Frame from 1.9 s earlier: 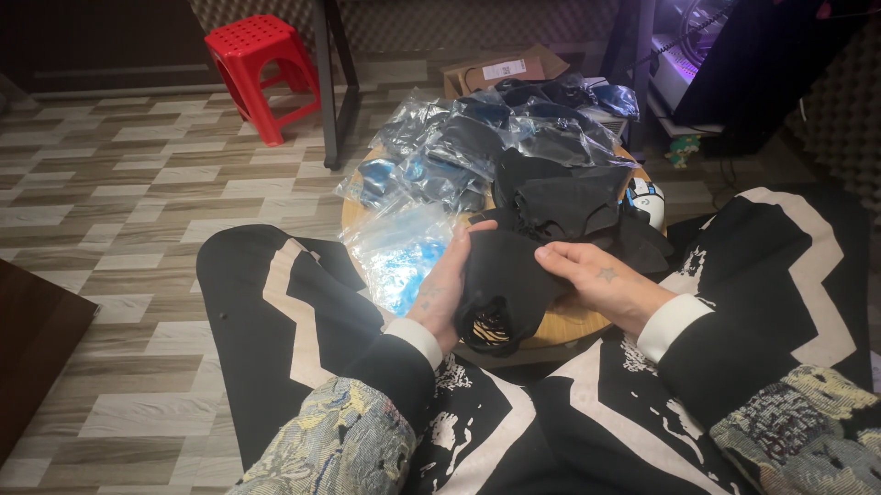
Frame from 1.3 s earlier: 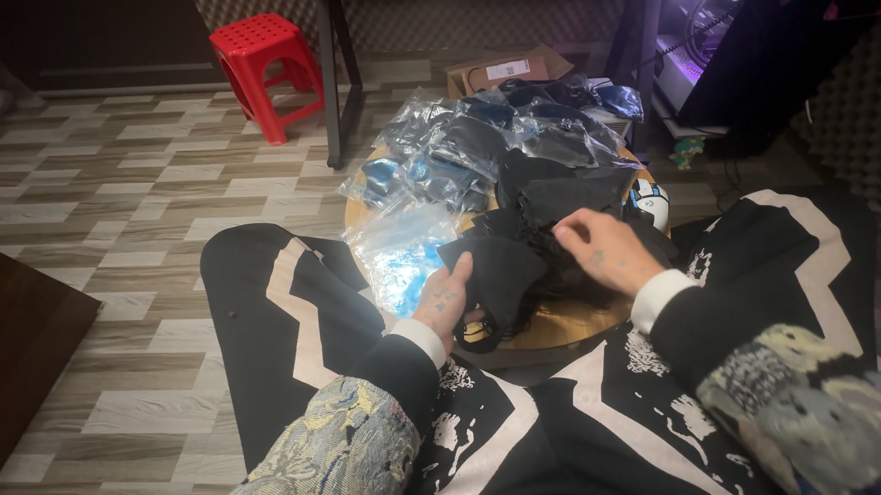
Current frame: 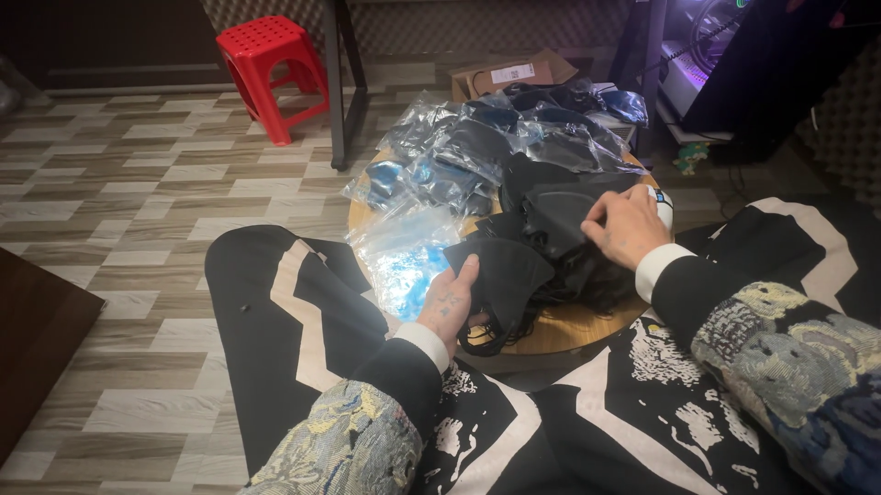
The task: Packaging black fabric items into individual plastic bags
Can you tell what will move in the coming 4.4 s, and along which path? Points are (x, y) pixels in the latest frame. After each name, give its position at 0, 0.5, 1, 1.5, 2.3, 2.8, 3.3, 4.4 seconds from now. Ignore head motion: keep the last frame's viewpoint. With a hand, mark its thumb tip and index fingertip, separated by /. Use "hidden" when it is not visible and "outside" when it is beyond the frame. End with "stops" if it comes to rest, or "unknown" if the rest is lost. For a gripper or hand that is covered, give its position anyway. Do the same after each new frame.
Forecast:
black fabric mask: (571, 213) (574, 197) (522, 274) (508, 276) (511, 277) (511, 276) (516, 277) hidden
left hand: (476, 250)/(473, 265) (471, 246)/(465, 260) (461, 243)/(455, 256) (487, 241)/(486, 258) (480, 229)/(490, 242) (466, 226)/(500, 220) (499, 248)/(502, 258) (479, 247)/(473, 255)
right hand: (588, 224)/(591, 221) (625, 192)/(626, 181) (565, 251)/(550, 240) (552, 262)/(558, 256) (549, 257)/(543, 264) (544, 254)/(531, 270) (543, 251)/(539, 261) (589, 234)/(607, 190)

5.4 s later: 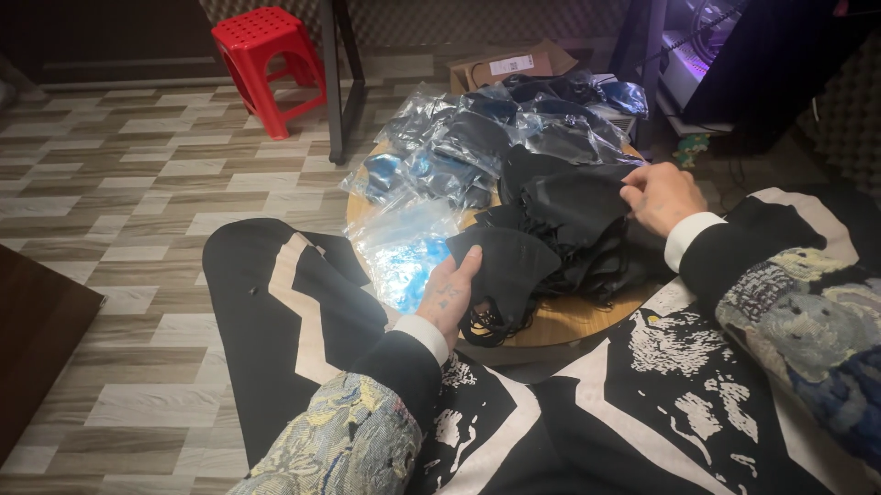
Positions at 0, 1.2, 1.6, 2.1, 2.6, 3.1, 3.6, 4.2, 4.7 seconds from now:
black fabric mask: (578, 201) (511, 264) (513, 268) (515, 262) (515, 267) hidden hidden hidden hidden
black fabric mask: hidden (575, 203) (575, 203) (575, 203) (575, 203) (575, 203) (575, 203) (577, 203) (582, 242)
left hand: (476, 244)/(470, 249) (489, 235)/(487, 244) (484, 229)/(480, 244) (461, 214)/(486, 206) (465, 212)/(494, 219) (478, 244)/(466, 253) (480, 243)/(469, 251) (474, 242)/(463, 250) (464, 236)/(451, 246)
right hand: (625, 196)/(625, 187) (556, 256)/(563, 253) (555, 252)/(562, 243) (551, 244)/(541, 257) (547, 240)/(537, 253) (571, 224)/(573, 220) (587, 223)/(602, 195) (607, 194)/(609, 187) (595, 223)/(589, 219)

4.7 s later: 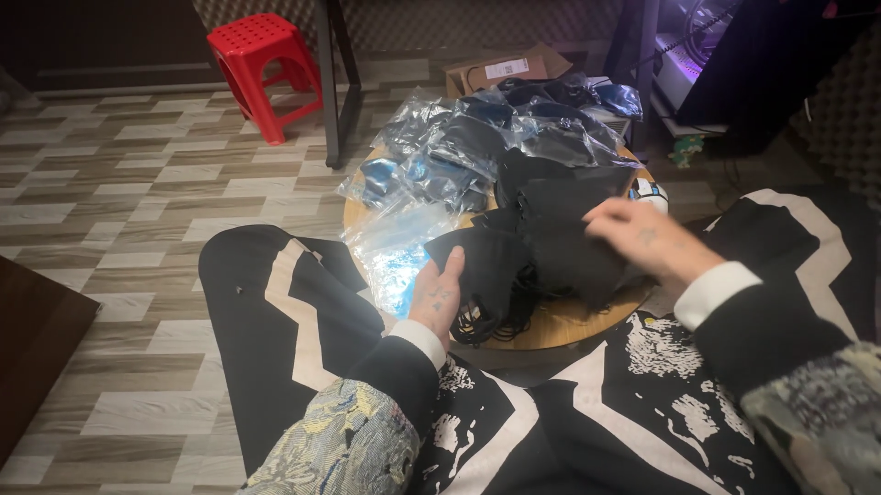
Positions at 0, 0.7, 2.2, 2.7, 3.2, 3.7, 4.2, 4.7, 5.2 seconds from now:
stack of black fabric masks: (483, 272) (503, 287) (540, 248) (536, 252) (537, 251) (542, 250) (550, 219) (543, 203) (527, 236)
black fabric mask: (573, 247) (507, 275) hidden hidden hidden hidden hidden hidden hidden
clear plastic bag: (396, 254) (396, 254) (396, 254) (416, 266) (423, 268) (422, 271) (449, 285) (469, 288) (469, 277)
left hand: (458, 242)/(446, 252) (484, 234)/(483, 253) (429, 266)/(402, 258) (419, 266)/(390, 256) (393, 265)/(361, 266) (375, 246)/(371, 251) (443, 226)/(435, 227) (494, 240)/(484, 238) (519, 238)/(508, 232)
right hand: (588, 228)/(582, 224) (539, 256)/(545, 247) (535, 239)/(552, 235) (548, 250)/(547, 250) (548, 248)/(562, 245) (554, 248)/(557, 247) (581, 223)/(587, 215) (559, 211)/(566, 195) (539, 236)/(535, 225)

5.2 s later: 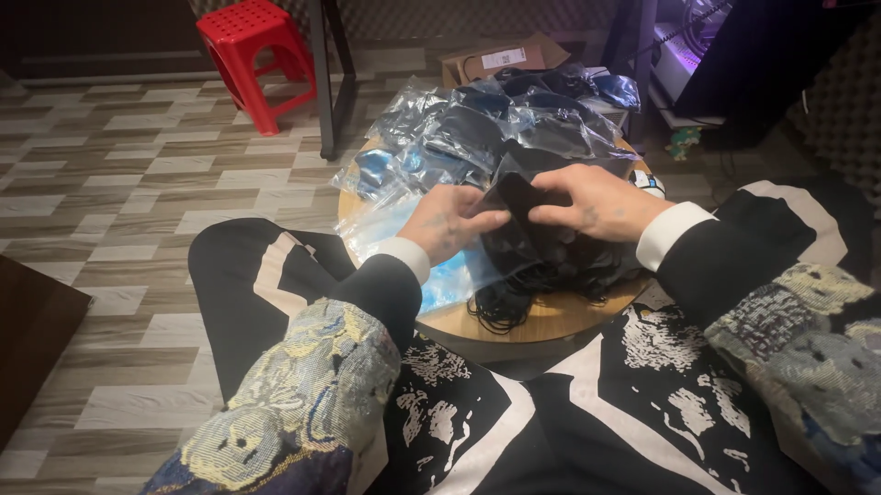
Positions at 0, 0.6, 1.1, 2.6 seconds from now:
stack of black fabric masks: (520, 220) (503, 234) (519, 227) (521, 187)
clear plastic bag: (454, 247) (462, 244) (476, 235) (515, 173)
left hand: (512, 222)/(500, 216) (528, 205)/(514, 178) (483, 227)/(471, 220) (499, 216)/(494, 203)
right hand: (532, 220)/(529, 208) (538, 232)/(528, 221) (549, 234)/(562, 240) (563, 214)/(555, 218)

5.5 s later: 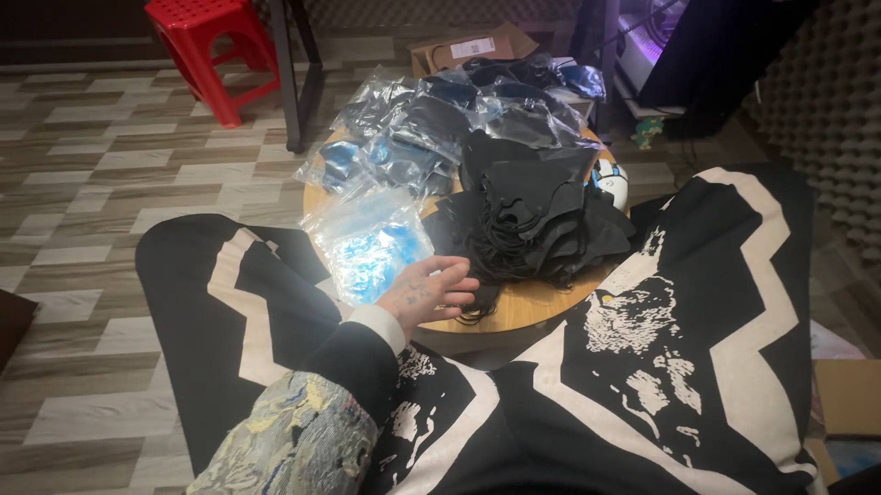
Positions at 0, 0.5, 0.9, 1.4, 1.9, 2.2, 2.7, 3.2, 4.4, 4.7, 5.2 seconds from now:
black fabric mask: (537, 188) (537, 188) (537, 188) (537, 188) (537, 188) (525, 189) (496, 253) (461, 270) (458, 263) (454, 260) (454, 270)
black fabric mask: hidden hidden hidden hidden hidden hidden (532, 186) (532, 186) (525, 184) (535, 180) (470, 257)
left hand: (466, 265)/(464, 263) (465, 266)/(465, 264) (453, 261)/(456, 260) (451, 263)/(453, 260) (451, 265)/(454, 263) (452, 266)/(455, 264) (476, 232)/(457, 239) (460, 250)/(448, 250) (457, 247)/(451, 252) (447, 237)/(437, 242) (454, 241)/(455, 251)

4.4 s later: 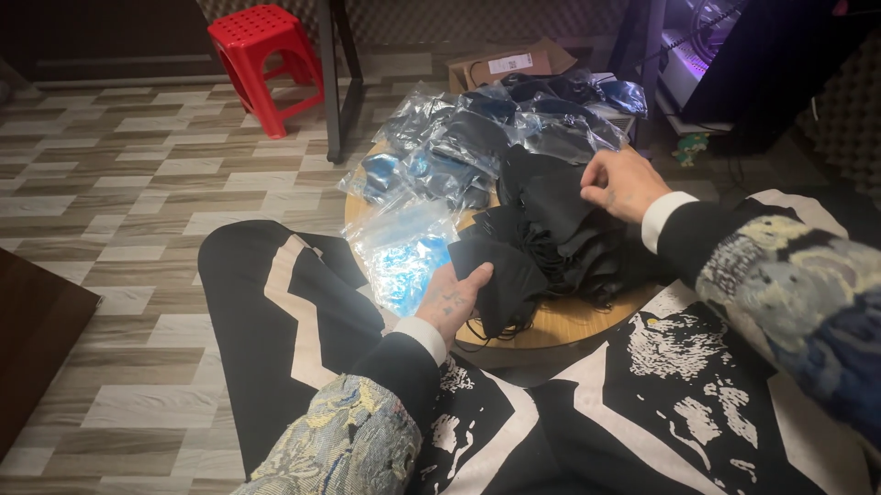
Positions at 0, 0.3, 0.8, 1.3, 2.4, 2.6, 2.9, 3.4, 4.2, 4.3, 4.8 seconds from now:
black fabric mask: (500, 278) (496, 274) (495, 284) (504, 290) (513, 293) (496, 283) stops
black fabric mask: (560, 199) (572, 196) (507, 272) (513, 281) (515, 286) (498, 279) stops
black fabric mask: hidden hidden (570, 210) (570, 210) (570, 210) (570, 210) (570, 210) (570, 210) (585, 203) (586, 202) (601, 199)
left hand: (495, 262)/(487, 266) (486, 252)/(474, 256) (492, 255)/(491, 265) (482, 231)/(484, 259) (508, 250)/(503, 266) (481, 250)/(475, 267) stops
right hand: (583, 196)/(586, 184) (611, 186)/(611, 173) (555, 261)/(553, 247) (548, 270)/(553, 257) (543, 256)/(534, 261) (558, 254)/(558, 251) (585, 231)/(588, 221) (591, 235)/(608, 198) (627, 200)/(628, 194) (635, 194)/(635, 188) (649, 189)/(650, 182)

